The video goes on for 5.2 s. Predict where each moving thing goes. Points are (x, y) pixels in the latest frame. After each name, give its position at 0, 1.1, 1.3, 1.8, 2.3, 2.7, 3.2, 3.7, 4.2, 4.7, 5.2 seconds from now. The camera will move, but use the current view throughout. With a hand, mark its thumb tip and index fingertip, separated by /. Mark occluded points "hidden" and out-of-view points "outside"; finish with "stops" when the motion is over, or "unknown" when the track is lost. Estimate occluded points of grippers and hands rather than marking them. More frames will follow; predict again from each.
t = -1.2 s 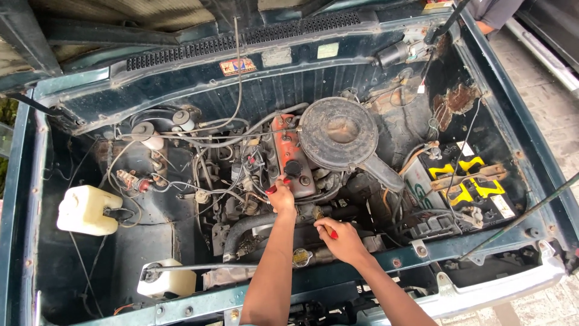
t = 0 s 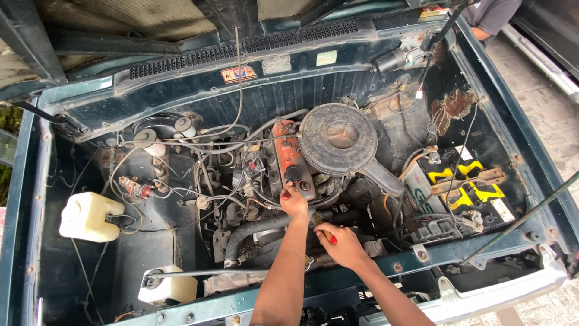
red-handled screwdriver: (288, 192) (283, 192) (293, 190) (303, 192) (254, 244) (270, 267) (272, 266) (275, 267) (276, 264) (276, 257) (277, 263)
red-handled screwdriver: (328, 236) (329, 234) (330, 234) (330, 231) (334, 203) (313, 213) (318, 224) (315, 245) (313, 243) (310, 234) (313, 214)
left hand: (289, 188)/(295, 191) (287, 193)/(288, 186) (298, 189)/(300, 182) (308, 189)/(311, 184) (260, 231)/(266, 224) (277, 263)/(280, 252) (275, 261)/(279, 254) (280, 263)/(284, 256) (282, 260)/(282, 251) stops
right hand: (321, 235)/(315, 232) (320, 235)/(314, 232) (320, 234)/(315, 232) (320, 233)/(315, 230) (325, 201)/(323, 199) (304, 212)/(302, 210) (309, 223)/(308, 215) (307, 239)/(307, 229) (305, 239)/(300, 230) (300, 232)/(295, 223) (306, 210)/(305, 209)

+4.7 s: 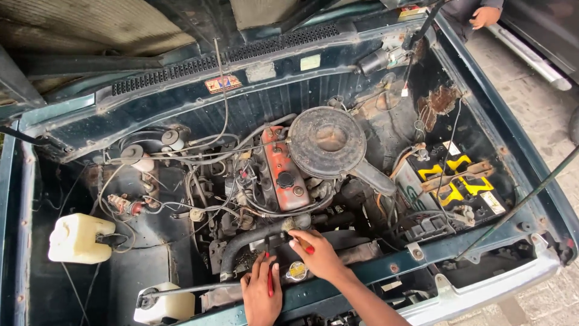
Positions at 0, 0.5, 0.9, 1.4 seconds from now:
red-handled screwdriver: (270, 270) (270, 276) (272, 275) (299, 249)
red-handled screwdriver: (302, 244) (304, 222) (327, 233) (351, 237)
left hand: (276, 268)/(275, 260) (276, 268)/(277, 260) (278, 271)/(281, 263) (305, 245)/(307, 238)
right hand: (291, 243)/(287, 234) (297, 219)/(297, 217) (320, 236)/(317, 231) (343, 239)/(341, 232)

